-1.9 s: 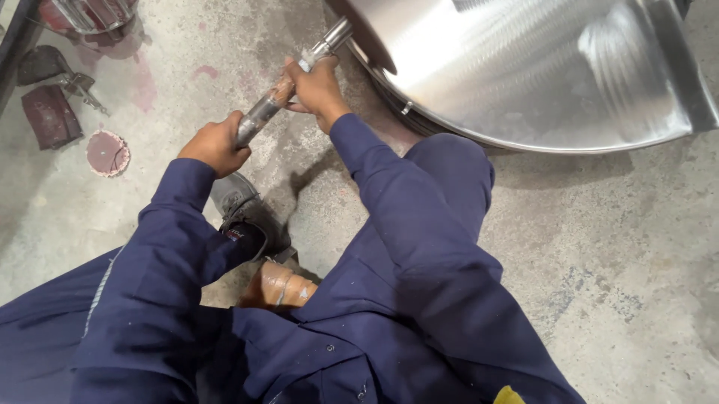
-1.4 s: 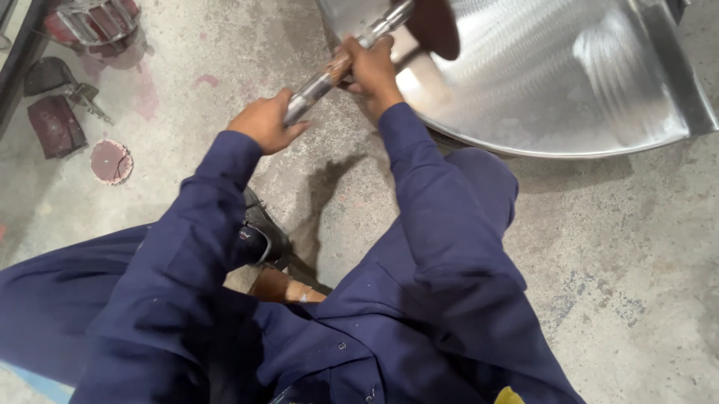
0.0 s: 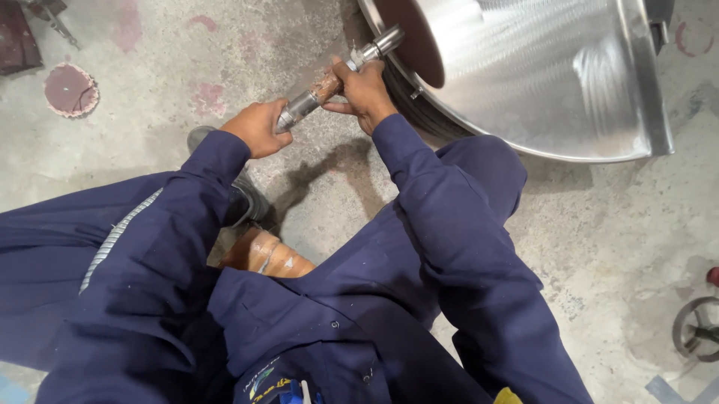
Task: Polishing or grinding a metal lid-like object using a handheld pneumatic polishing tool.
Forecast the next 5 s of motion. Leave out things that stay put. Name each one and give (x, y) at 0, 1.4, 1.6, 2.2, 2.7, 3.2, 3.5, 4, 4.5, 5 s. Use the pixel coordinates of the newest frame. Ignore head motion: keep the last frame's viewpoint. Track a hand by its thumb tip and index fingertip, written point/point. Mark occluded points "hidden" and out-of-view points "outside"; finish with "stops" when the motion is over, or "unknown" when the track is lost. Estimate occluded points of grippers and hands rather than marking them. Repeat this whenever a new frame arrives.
metal polishing tool with maroon sanding disc: (333, 83) (338, 92) (339, 93) (336, 96) (335, 95) (335, 97) (336, 96) (338, 100) (330, 96) (312, 97)
left hand: (287, 136)/(288, 114) (305, 151)/(306, 135) (304, 150)/(307, 134) (306, 153)/(305, 138) (303, 153)/(304, 138) (304, 152)/(306, 136) (305, 152)/(306, 134) (306, 157)/(307, 142) (299, 151)/(298, 135) (284, 154)/(282, 134)
right hand: (335, 58)/(362, 60) (338, 69)/(357, 68) (338, 69)/(358, 69) (335, 74)/(355, 73) (334, 73)/(359, 69) (335, 74)/(355, 71) (334, 73)/(357, 67) (336, 78)/(361, 74) (328, 73)/(350, 66) (316, 71)/(341, 70)

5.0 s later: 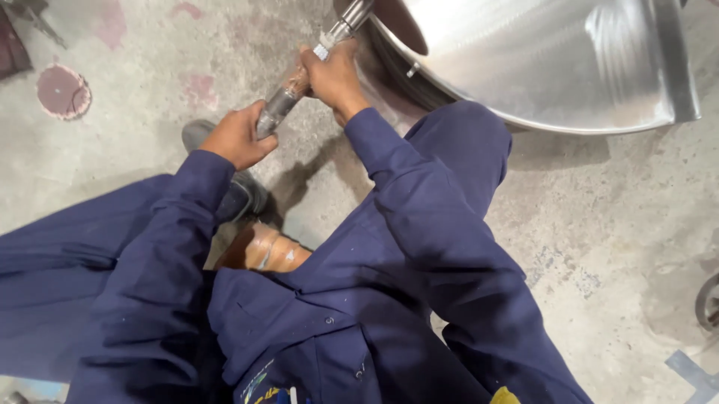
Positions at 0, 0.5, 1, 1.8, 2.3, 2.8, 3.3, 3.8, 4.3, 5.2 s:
metal polishing tool with maroon sanding disc: (301, 79) (332, 96) (335, 92) (335, 92) (335, 92) (337, 92) (328, 86) (326, 86) (326, 86) (278, 53)
left hand: (274, 142)/(271, 120) (306, 155)/(303, 137) (307, 154)/(303, 137) (311, 156)/(306, 136) (309, 156)/(308, 137) (308, 150)/(305, 129) (303, 147)/(301, 129) (301, 149)/(299, 128) (300, 147)/(297, 129) (238, 123)/(228, 96)
right hand: (303, 50)/(331, 48) (334, 69)/(363, 63) (332, 69)/(364, 60) (330, 70)/(365, 60) (332, 72)/(363, 61) (332, 65)/(361, 57) (325, 62)/(355, 54) (323, 62)/(356, 53) (322, 62)/(356, 52) (274, 18)/(292, 22)

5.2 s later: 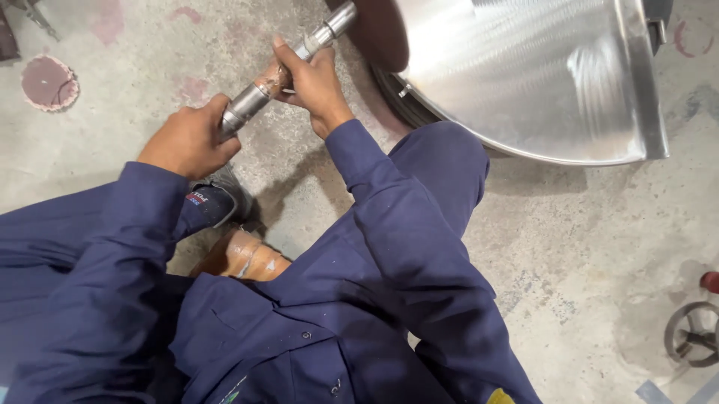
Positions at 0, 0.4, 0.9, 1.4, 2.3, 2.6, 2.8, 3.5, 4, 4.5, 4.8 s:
metal polishing tool with maroon sanding disc: (277, 76) (304, 72) (311, 77) (318, 77) (317, 77) (321, 78) (322, 77) (431, 17) outside (505, 21) (429, 34)
left hand: (234, 142)/(225, 115) (261, 135)/(260, 106) (269, 137)/(269, 110) (271, 136)/(275, 109) (273, 136)/(274, 110) (276, 136)/(277, 111) (276, 133)/(279, 108) (361, 68)/(367, 37) (509, 34)/outside (449, 68)/(451, 33) (374, 82)/(381, 48)
right hand: (276, 43)/(293, 47) (307, 42)/(329, 45) (315, 52)/(340, 52) (320, 52)/(338, 54) (317, 51)/(331, 59) (321, 51)/(340, 54) (325, 54)/(350, 53) outside/(467, 6) outside outside/(552, 15) (447, 4)/(469, 25)

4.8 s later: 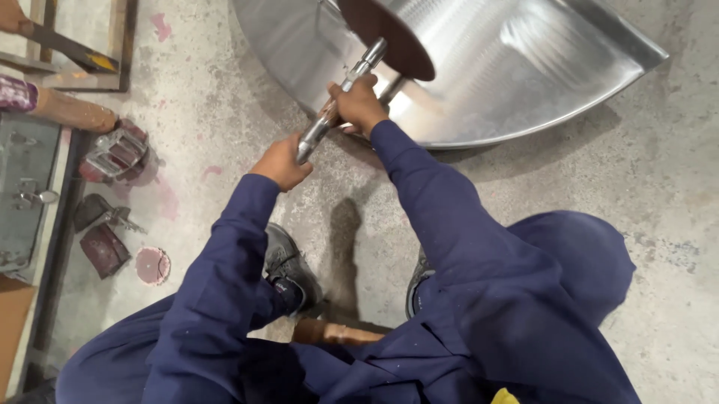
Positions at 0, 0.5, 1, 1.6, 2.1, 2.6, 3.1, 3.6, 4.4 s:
metal polishing tool with maroon sanding disc: (334, 108) (273, 146) (280, 110) (428, 6) (354, 77) (287, 156) (285, 163) (366, 91) (444, 48)
left hand: (310, 163)/(306, 137) (251, 203)/(248, 182) (256, 165)/(253, 146) (379, 79)/(382, 53) (318, 144)/(315, 123) (266, 214)/(261, 193) (267, 222)/(261, 201) (336, 154)/(329, 129) (406, 111)/(399, 85)
right hand: (331, 84)/(366, 81) (268, 122)/(306, 120) (280, 82)/(320, 80) outside (348, 52)/(355, 70) (280, 130)/(310, 125) (278, 138)/(317, 126) (371, 62)/(395, 62) (454, 17)/(471, 22)

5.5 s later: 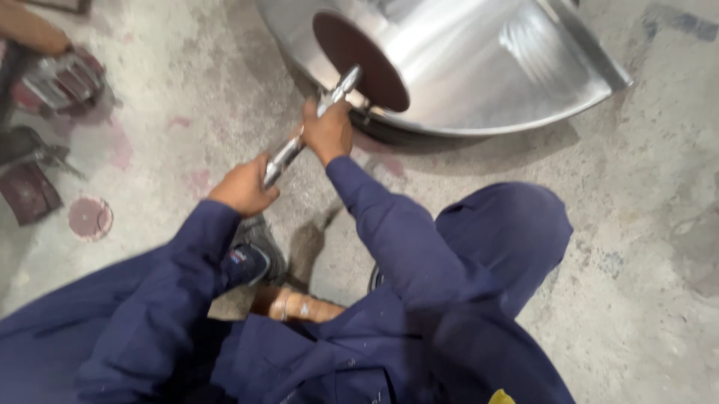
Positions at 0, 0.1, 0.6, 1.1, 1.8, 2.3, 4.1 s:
metal polishing tool with maroon sanding disc: (304, 134) (304, 137) (345, 109) (452, 21) (411, 75) (323, 133) (446, 59)
left hand: (276, 190)/(271, 165) (274, 195)/(269, 169) (316, 161)/(311, 139) (413, 79)/(404, 55) (369, 133)/(364, 103) (290, 194)/(286, 171) (401, 114)/(396, 94)
right hand: (308, 100)/(340, 105) (305, 106)/(335, 110) (355, 72)/(377, 83) outside (413, 46)/(414, 48) (318, 106)/(322, 110) (449, 33)/(439, 36)

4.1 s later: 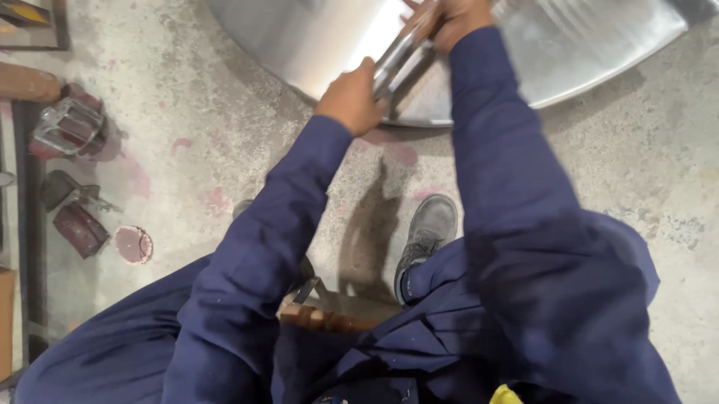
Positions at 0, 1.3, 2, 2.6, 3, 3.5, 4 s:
metal polishing tool with maroon sanding disc: (425, 19) (283, 179) (284, 182) (306, 154) (384, 66) outside (378, 91)
left hand: (381, 102)/(371, 78) (274, 250)/(264, 227) (278, 250)/(265, 226) (291, 223)/(280, 199) (354, 141)/(345, 114) (460, 58)/(448, 31) (349, 168)/(340, 138)
right hand: outside (269, 146)/(275, 149) (271, 145)/(278, 148) (300, 108)/(306, 116) outside/(402, 11) outside (388, 33)/(392, 39)

